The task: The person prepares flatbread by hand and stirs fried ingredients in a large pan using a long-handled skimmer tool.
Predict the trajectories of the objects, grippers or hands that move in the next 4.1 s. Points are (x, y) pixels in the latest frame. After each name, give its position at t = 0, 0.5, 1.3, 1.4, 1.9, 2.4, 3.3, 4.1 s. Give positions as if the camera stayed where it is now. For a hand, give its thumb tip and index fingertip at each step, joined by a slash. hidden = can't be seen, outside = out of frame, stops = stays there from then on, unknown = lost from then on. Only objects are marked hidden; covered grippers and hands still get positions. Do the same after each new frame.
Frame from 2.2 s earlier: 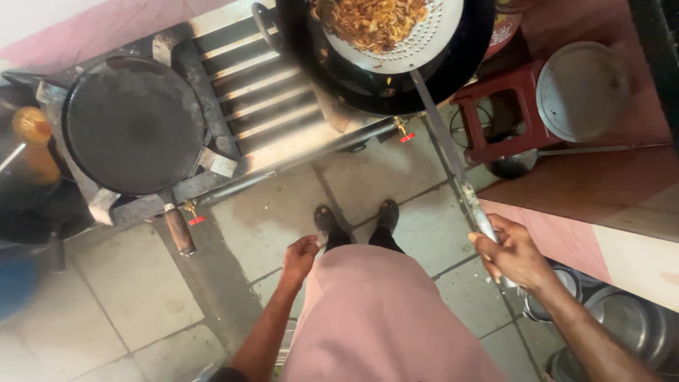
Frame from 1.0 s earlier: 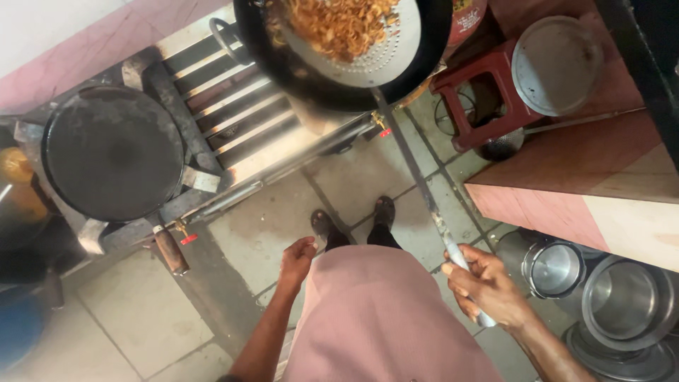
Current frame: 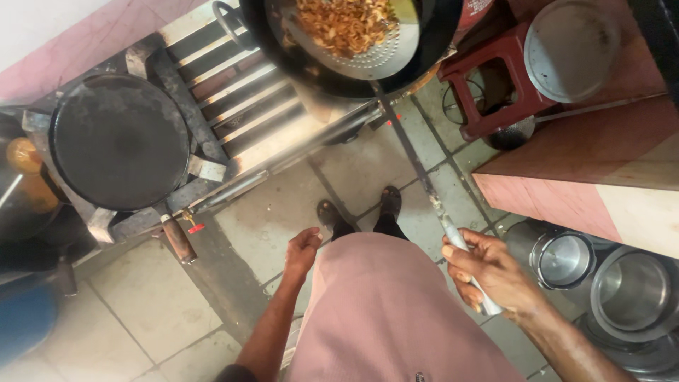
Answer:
long-handled perforated metal skimmer: (390, 111) (391, 88) (389, 108) (391, 109) (402, 93) (378, 107) (392, 88) (383, 92)
right hand: (444, 250)/(447, 257) (431, 221)/(438, 224) (435, 253)/(439, 254) (439, 257)/(439, 256) (438, 237)/(437, 237) (434, 250)/(431, 251) (427, 223)/(434, 226) (426, 233)/(428, 231)

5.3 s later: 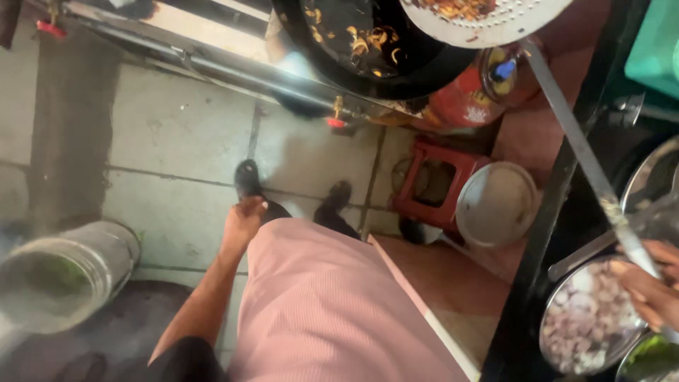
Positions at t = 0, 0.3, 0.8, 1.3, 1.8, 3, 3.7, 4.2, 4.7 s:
long-handled perforated metal skimmer: (552, 90) (578, 59) (524, 96) (441, 105) (447, 102) (389, 108) (386, 116) (405, 133) (441, 122)
left hand: (263, 204)/(259, 198) (268, 223)/(263, 219) (265, 239)/(260, 236) (269, 234)/(265, 231) (253, 234)/(251, 230) (231, 244)/(230, 239) (228, 241)/(227, 237) (234, 241)/(235, 235) (240, 242)/(241, 236)
right hand: (605, 269)/(618, 274) (618, 254)/(631, 256) (600, 239)/(609, 234) (526, 248)/(527, 245) (497, 244)/(494, 247) (406, 250)/(412, 253) (393, 270)/(395, 267) (431, 283)/(430, 278) (477, 271)/(478, 271)

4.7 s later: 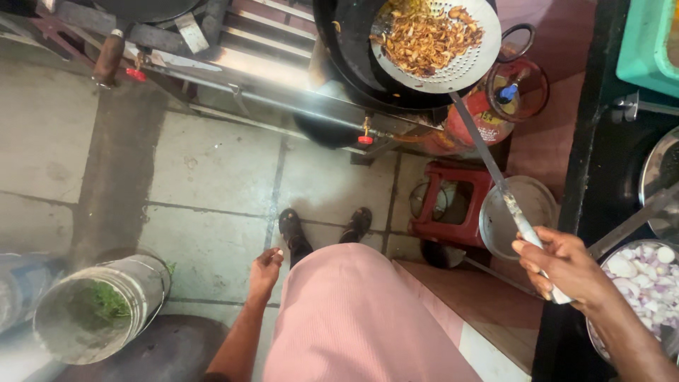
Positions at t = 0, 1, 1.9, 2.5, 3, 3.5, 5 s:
long-handled perforated metal skimmer: (468, 120) (418, 104) (439, 118) (441, 115) (499, 111) (541, 113) (435, 124)
left hand: (281, 254)/(280, 250) (277, 249)/(276, 248) (279, 245)/(276, 243) (285, 250)/(282, 248) (290, 245)/(286, 243) (303, 239)/(299, 237) (287, 242)/(285, 241)
right hand: (517, 247)/(518, 249) (434, 228)/(439, 234) (477, 265)/(475, 265) (479, 247)/(478, 244) (541, 252)/(545, 250) (612, 251)/(616, 245) (479, 258)/(476, 250)

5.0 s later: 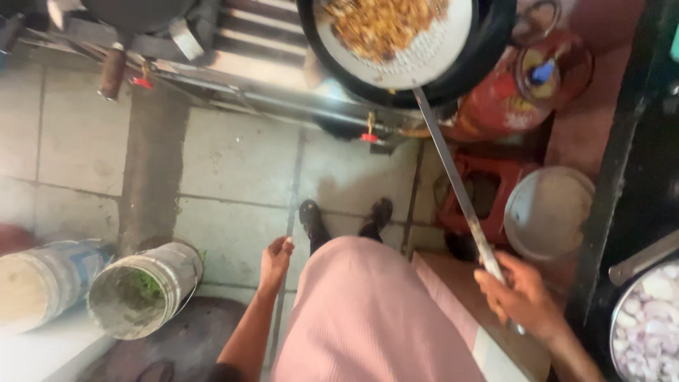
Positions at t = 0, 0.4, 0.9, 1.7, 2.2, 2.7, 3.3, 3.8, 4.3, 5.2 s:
long-handled perforated metal skimmer: (432, 121) (471, 98) (554, 92) (458, 105) (433, 110) (491, 162) (430, 130) (450, 125) (404, 105) (384, 129)
left hand: (290, 239)/(290, 237) (285, 241)/(285, 239) (312, 236)/(309, 235) (313, 237)/(310, 235) (278, 241)/(277, 241) (251, 232)/(253, 232) (240, 236)/(241, 235) (254, 231)/(256, 231) (243, 234)/(246, 234) (246, 230)/(248, 230)
right hand: (475, 272)/(474, 261) (515, 260)/(522, 266) outside (552, 248)/(554, 244) (474, 264)/(471, 252) (498, 316)/(493, 295) (447, 299)/(451, 287) (466, 280)/(473, 286) (425, 248)/(429, 251) (410, 302)/(407, 291)

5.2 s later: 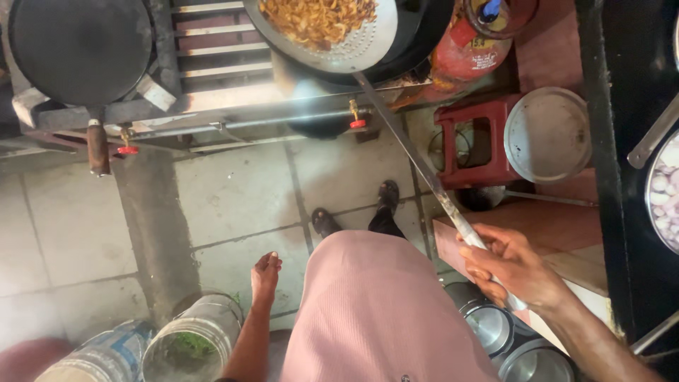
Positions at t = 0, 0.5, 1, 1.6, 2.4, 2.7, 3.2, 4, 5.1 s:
long-handled perforated metal skimmer: (379, 103) (371, 97) (398, 87) (414, 77) (470, 90) (585, 74) (475, 89) (409, 74) (374, 79)
left hand: (275, 254)/(276, 254) (283, 251)/(283, 251) (289, 245)/(289, 245) (290, 245)/(290, 246) (291, 248)/(290, 248) (291, 256)/(290, 255) (292, 260)/(290, 259) (287, 259)/(287, 258) (278, 264)/(278, 263)
right hand: (463, 253)/(455, 245) (459, 237)/(450, 235) (462, 222)/(456, 222) (455, 208)/(456, 209) (530, 227)/(521, 217) (651, 231)/(633, 237) (524, 220)/(521, 208) (460, 194)/(469, 197) (416, 199)/(424, 203)

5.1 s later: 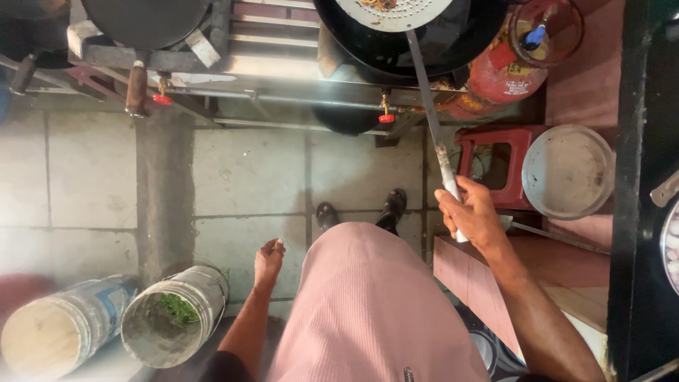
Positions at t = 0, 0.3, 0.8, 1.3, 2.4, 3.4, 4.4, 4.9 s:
long-handled perforated metal skimmer: (420, 69) (418, 63) (434, 65) (416, 72) (428, 43) (423, 32) (421, 33) (424, 68)
right hand: (436, 193)/(443, 199) (427, 189)/(435, 194) (442, 195)/(449, 200) (428, 199)/(434, 203) (418, 161)/(427, 167) (424, 160)/(430, 163) (420, 157)/(425, 159) (446, 149)/(436, 148)

